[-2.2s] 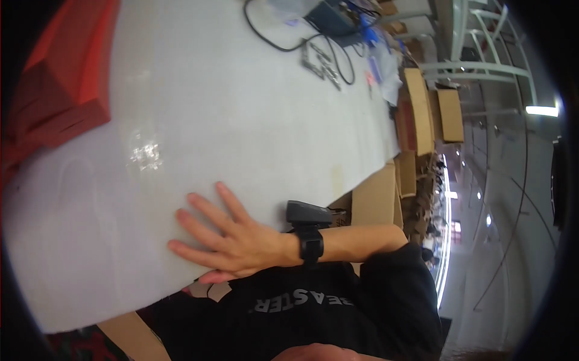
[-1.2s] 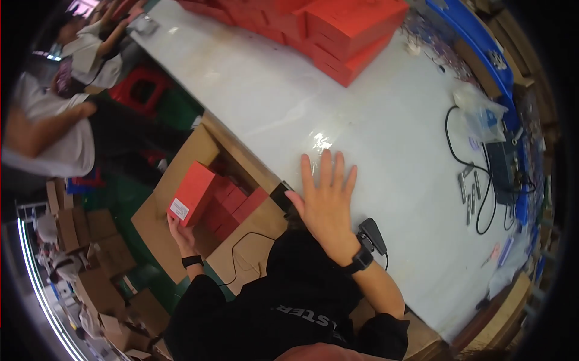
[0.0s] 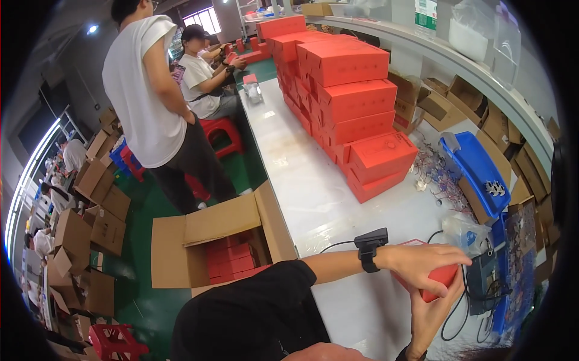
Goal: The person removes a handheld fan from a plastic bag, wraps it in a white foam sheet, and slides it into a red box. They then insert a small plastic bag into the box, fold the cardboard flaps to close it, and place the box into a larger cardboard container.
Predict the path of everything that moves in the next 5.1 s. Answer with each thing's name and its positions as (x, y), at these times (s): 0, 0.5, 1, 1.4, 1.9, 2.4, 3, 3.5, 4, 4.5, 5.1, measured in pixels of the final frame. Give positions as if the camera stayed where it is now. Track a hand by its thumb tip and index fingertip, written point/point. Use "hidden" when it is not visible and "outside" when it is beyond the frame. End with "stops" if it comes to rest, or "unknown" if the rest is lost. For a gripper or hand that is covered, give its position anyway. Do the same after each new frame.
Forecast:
red handheld fan box: (425, 269) (432, 271) (429, 272) (431, 249) (421, 247) (417, 242) (417, 242) (417, 236) (422, 258) (416, 290) (422, 296)
left hand: (437, 297)/(466, 262) (452, 280)/(470, 264) (449, 274)/(467, 263) (440, 256)/(464, 243) (439, 291)/(460, 278) (438, 288)/(455, 280) (437, 285)/(457, 276) (440, 271)/(458, 263) (443, 247)/(460, 247) (445, 279)/(456, 281) (408, 305)/(425, 289)
right hand: (417, 286)/(459, 265) (425, 289)/(462, 267) (422, 284)/(460, 266) (429, 284)/(450, 269) (424, 301)/(444, 281) (422, 292)/(443, 275) (425, 288)/(439, 276) (434, 287)/(450, 274) (436, 295)/(449, 288) (432, 307)/(452, 295) (413, 316)/(441, 288)

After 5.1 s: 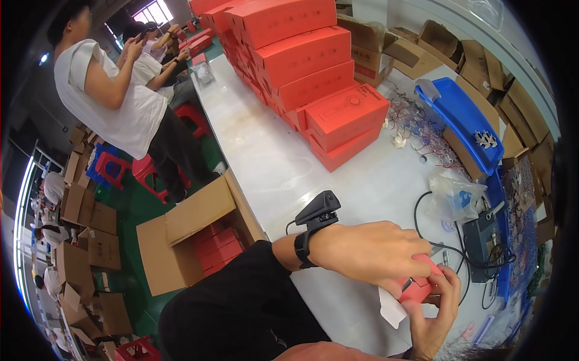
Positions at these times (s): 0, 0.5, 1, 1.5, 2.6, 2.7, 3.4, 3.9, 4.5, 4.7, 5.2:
red handheld fan box: (412, 282) (413, 284) (409, 305) (468, 252) (486, 306) (483, 303) (409, 299) (421, 225) (417, 209) (408, 199) (401, 187)
clear plastic tray: hidden hidden hidden (419, 273) (445, 300) (444, 298) hidden hidden hidden (440, 240) (422, 241)
white protective bag: hidden hidden hidden hidden (422, 297) (421, 295) hidden hidden hidden hidden (415, 238)
left hand: (395, 296)/(413, 276) (407, 302)/(421, 284) (417, 306)/(423, 286) (398, 281)/(414, 253) (384, 310)/(455, 275) (383, 312)/(459, 273) (391, 320)/(446, 290) (422, 265)/(462, 237) (413, 249)/(455, 217) (400, 233)/(442, 199) (378, 206)/(418, 190)
right hand: (404, 301)/(434, 270) (418, 304)/(437, 279) (413, 310)/(425, 287) (403, 308)/(423, 299) (466, 284)/(468, 272) (467, 279)/(467, 267) (472, 310)/(479, 302) (445, 271)/(452, 256) (453, 257)/(448, 256) (446, 253)/(438, 253) (427, 248)/(414, 242)

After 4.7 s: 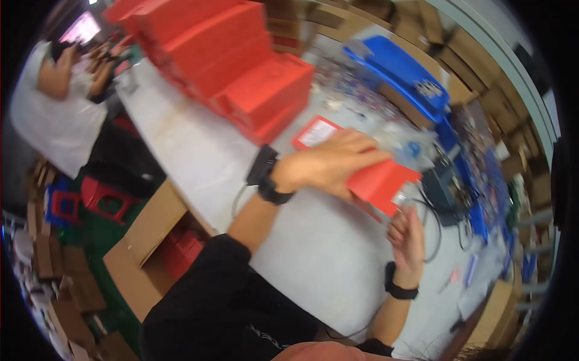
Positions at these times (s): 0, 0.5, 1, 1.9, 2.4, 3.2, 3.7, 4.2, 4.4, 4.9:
red handheld fan box: (348, 164) (341, 152) (351, 161) (348, 155) (338, 144) (361, 154) (367, 151) stops
clear plastic tray: (398, 199) (379, 202) (389, 204) (372, 211) (358, 218) (366, 240) (378, 240) (392, 239) stops
white protective bag: hidden (372, 200) (381, 201) (366, 208) (354, 216) (365, 223) (385, 240) (418, 216) (425, 198) (391, 213)
left hand: (354, 198)/(391, 156) (324, 175)/(364, 151) (337, 185)/(373, 154) (325, 187)/(371, 167) (314, 178)/(361, 159) (338, 228)/(388, 195) (343, 229)/(386, 198) (370, 226)/(397, 201) (370, 201)/(392, 175) (374, 187)/(388, 156)
right hand: (409, 208)/(400, 210) (386, 207)/(372, 204) (385, 210)/(389, 197) (373, 234)/(374, 226) (352, 269)/(360, 263) (382, 224)/(386, 222) (429, 216)/(415, 214) (461, 230)/(454, 214) (437, 240)/(451, 225) (387, 246)/(406, 212)

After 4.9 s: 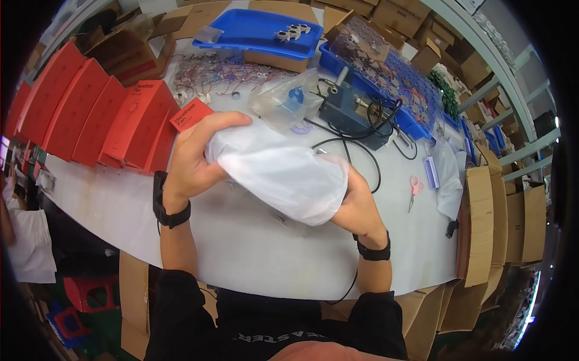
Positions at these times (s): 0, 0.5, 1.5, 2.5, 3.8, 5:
white protective bag: (282, 173) (252, 153) (220, 153) (263, 232) (264, 221) (251, 218)
gray handheld fan: hidden (287, 190) (261, 204) (289, 255) (298, 258) (289, 253)
left hand: (245, 160)/(243, 123) (190, 103)/(203, 104) (176, 98)/(183, 82) (275, 250)/(283, 229) (289, 258)/(292, 239) (279, 264)/(283, 251)
right hand: (300, 205)/(305, 161) (279, 211)/(296, 167) (286, 214)/(258, 193) (294, 266)/(299, 246) (297, 258)/(305, 246) (302, 265)/(310, 262)

